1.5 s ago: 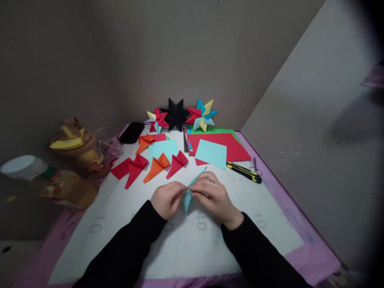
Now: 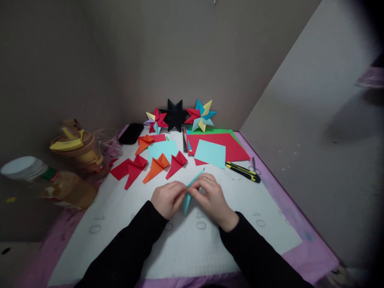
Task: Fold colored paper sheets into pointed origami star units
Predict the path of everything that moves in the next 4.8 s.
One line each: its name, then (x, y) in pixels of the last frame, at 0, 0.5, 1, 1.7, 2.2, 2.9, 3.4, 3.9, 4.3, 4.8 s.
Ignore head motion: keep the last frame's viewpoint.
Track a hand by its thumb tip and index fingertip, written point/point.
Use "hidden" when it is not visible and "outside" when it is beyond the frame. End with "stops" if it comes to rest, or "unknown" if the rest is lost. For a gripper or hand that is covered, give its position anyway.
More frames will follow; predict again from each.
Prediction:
light blue folded origami unit: (190, 190) (188, 175) (188, 178) (195, 191) (197, 190) (194, 192) (192, 182) (185, 176) (191, 177) (183, 187)
left hand: (185, 192)/(188, 191) (179, 183)/(180, 182) (177, 180)/(171, 180) (187, 190)/(187, 190) (182, 191)/(182, 195) (186, 191)/(183, 196) (186, 189)/(184, 194) (179, 183)/(175, 190) (184, 187)/(183, 194) (178, 181)/(176, 184)
right hand: (190, 188)/(193, 193) (192, 183)/(199, 165) (193, 182)/(197, 166) (192, 184)/(199, 168) (197, 179)/(206, 168) (190, 187)/(196, 171) (187, 188)/(195, 169) (197, 180)/(201, 165) (186, 187)/(188, 187) (182, 199)/(185, 197)

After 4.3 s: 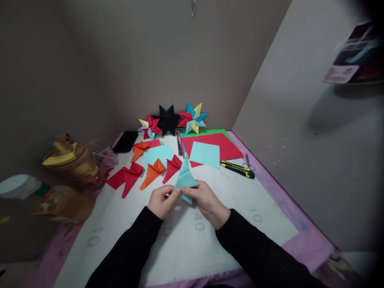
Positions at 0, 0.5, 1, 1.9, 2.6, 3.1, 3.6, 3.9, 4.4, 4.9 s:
light blue folded origami unit: (185, 179) (178, 190) (173, 202) (183, 180) (186, 189) (184, 190) (186, 189) (188, 186) (182, 178) (169, 173)
left hand: (180, 190)/(179, 197) (173, 185)/(172, 188) (149, 173)/(148, 175) (181, 194)/(174, 201) (177, 190)/(177, 194) (175, 188)/(175, 194) (177, 189)/(175, 197) (177, 190)/(176, 197) (178, 188)/(173, 195) (162, 178)/(159, 188)
right hand: (181, 190)/(183, 189) (179, 202)/(181, 200) (179, 214)/(183, 209) (183, 192)/(183, 192) (182, 192)/(183, 192) (179, 197)/(182, 198) (181, 194)/(181, 194) (183, 191)/(183, 191) (182, 189)/(183, 192) (181, 189)/(186, 195)

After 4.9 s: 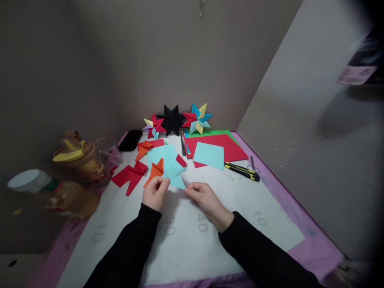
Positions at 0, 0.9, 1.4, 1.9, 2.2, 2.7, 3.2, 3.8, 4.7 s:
light blue folded origami unit: (173, 173) (185, 181) (181, 175) (169, 174) (180, 182) (182, 197) (180, 203) (187, 186) (176, 174)
left hand: (166, 178)/(163, 187) (181, 187)/(173, 195) (178, 184)/(173, 193) (170, 178)/(168, 184) (182, 186)/(181, 189) (181, 187)/(178, 194) (164, 176)/(165, 178) (186, 191)/(178, 199) (175, 184)/(170, 190)
right hand: (185, 190)/(189, 195) (189, 184)/(194, 190) (186, 188)/(187, 190) (187, 188)/(191, 193) (187, 187)/(188, 188) (182, 199)/(189, 200) (184, 206)/(190, 206) (184, 192)/(185, 193) (185, 188)/(189, 195)

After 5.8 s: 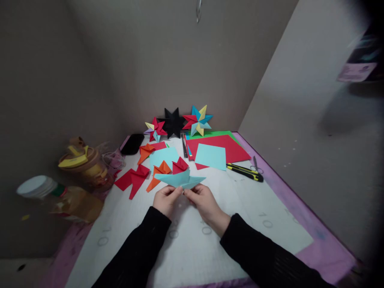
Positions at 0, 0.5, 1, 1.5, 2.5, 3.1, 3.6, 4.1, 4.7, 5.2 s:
light blue folded origami unit: (181, 181) (181, 183) (182, 184) (191, 185) (182, 188) (181, 190) (169, 185) (176, 184) (180, 183) (195, 185)
left hand: (182, 186)/(179, 194) (161, 177)/(159, 183) (167, 181)/(163, 174) (179, 190)/(178, 194) (186, 191)/(185, 192) (185, 193)/(178, 201) (175, 184)/(173, 184) (184, 188)/(180, 181) (174, 184)/(172, 190) (142, 171)/(143, 174)
right hand: (185, 189)/(188, 196) (183, 192)/(189, 200) (187, 192)/(188, 195) (192, 185)/(191, 184) (194, 183)/(196, 187) (190, 189)/(193, 194) (195, 183)/(198, 188) (186, 188)/(186, 190) (188, 187)/(190, 194) (200, 179)/(199, 175)

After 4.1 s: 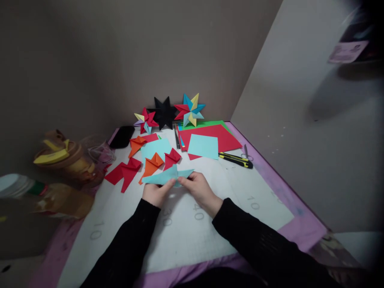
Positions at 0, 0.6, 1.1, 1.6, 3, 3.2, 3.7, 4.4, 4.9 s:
light blue folded origami unit: (168, 176) (172, 174) (187, 175) (146, 196) (142, 191) stops
light blue square paper sheet: (203, 146) (203, 146) (203, 146) (203, 146) (201, 145) (205, 135) (175, 188) (179, 182) (184, 176)
left hand: (176, 179)/(172, 172) (166, 176)/(164, 182) (131, 164)/(133, 167) (117, 174)/(121, 168) (160, 203)/(170, 202) (177, 205)/(183, 199) (167, 185)/(168, 175) (177, 187)/(178, 177) (178, 185)/(165, 169)
right hand: (178, 179)/(178, 181) (179, 178)/(182, 184) (192, 169)/(191, 166) (155, 187)/(154, 183) (206, 154)/(204, 150) (211, 148)/(209, 140) (197, 185)/(186, 180) (199, 172)/(201, 177) (201, 170)/(204, 174)

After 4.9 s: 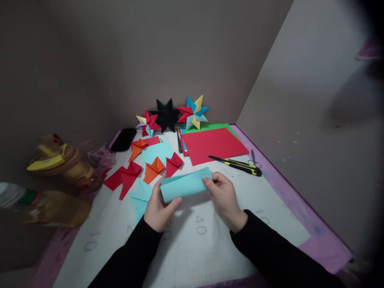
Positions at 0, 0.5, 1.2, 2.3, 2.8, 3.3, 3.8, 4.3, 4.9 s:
left hand: (179, 195)/(166, 176) (175, 192)/(171, 186) (175, 192)/(173, 189) (172, 191)/(174, 188) (170, 191)/(174, 193) (171, 191)/(174, 195) (169, 190)/(172, 192) (170, 190)/(171, 197) (170, 189)/(168, 199)

